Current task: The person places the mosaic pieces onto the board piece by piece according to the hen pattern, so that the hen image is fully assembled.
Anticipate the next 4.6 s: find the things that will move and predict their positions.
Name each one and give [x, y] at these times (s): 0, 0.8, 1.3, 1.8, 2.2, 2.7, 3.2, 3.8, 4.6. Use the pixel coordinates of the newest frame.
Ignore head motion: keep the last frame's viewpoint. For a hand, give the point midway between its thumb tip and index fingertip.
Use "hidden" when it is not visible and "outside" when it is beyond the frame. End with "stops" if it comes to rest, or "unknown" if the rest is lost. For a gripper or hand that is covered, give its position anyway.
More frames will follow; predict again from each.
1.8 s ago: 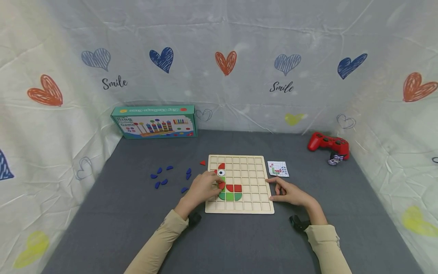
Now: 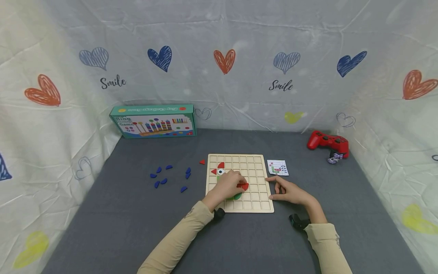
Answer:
red triangle mosaic piece: [203, 162] [203, 162] [203, 162] [203, 162] [203, 162] [203, 162] [203, 162] [203, 163] [209, 172]
left hand: [245, 188] [245, 188] [243, 187] [228, 177] [214, 170] [203, 164] [204, 163] [203, 165] [211, 173]

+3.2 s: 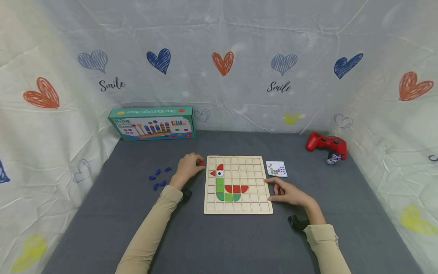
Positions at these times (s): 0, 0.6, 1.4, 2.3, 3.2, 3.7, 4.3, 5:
red triangle mosaic piece: [202, 164] [202, 165] [208, 173] [221, 189] [229, 204] [229, 207] stops
left hand: [203, 165] [202, 167] [210, 175] [222, 191] [229, 207] [229, 210] [229, 212] [219, 206]

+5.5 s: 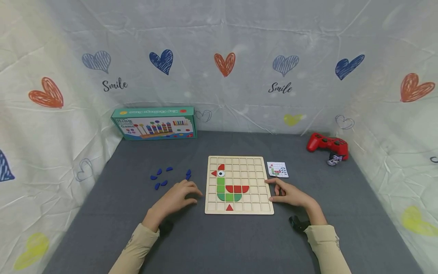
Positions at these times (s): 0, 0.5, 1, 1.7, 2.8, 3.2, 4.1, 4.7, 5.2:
blue petal-shaped mosaic piece: [184, 191] [184, 191] [185, 190] [195, 188] [222, 187] [230, 186] [240, 184] stops
left hand: [198, 200] [182, 194] [184, 192] [194, 190] [222, 189] [229, 186] [239, 183] [238, 187] [240, 184]

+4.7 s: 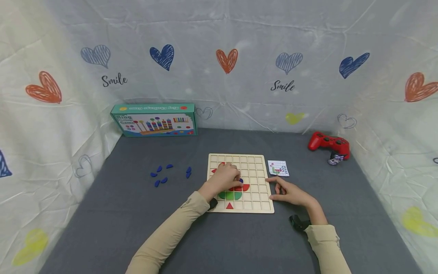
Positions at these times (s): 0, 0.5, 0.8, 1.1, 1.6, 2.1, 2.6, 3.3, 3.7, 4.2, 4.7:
left hand: [239, 185] [241, 182] [243, 182] [244, 182] [245, 179] [247, 180] [247, 180] [246, 179] [240, 177] [226, 177] [208, 175]

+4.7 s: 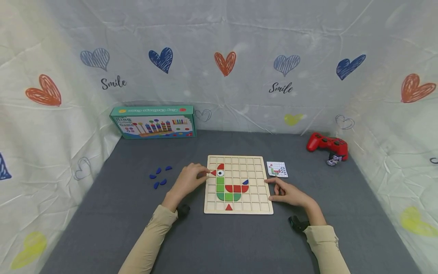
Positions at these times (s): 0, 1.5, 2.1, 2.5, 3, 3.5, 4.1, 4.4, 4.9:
blue petal-shaped mosaic piece: [153, 177] hidden [153, 176] [155, 176] [165, 172] [179, 174] [197, 174] [207, 175] [222, 173]
left hand: [207, 176] [153, 173] [151, 177] [153, 177] [163, 174] [178, 175] [196, 176] [206, 176] [220, 175]

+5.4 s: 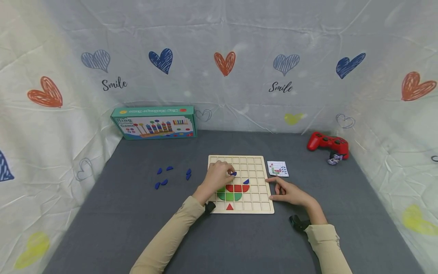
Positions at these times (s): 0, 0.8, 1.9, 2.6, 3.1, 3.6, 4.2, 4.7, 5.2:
blue petal-shaped mosaic piece: [234, 174] [247, 172] [253, 174] stops
left hand: [233, 175] [246, 172] [251, 173] [252, 174] [247, 172] [239, 171] [221, 172] [200, 170] [176, 169]

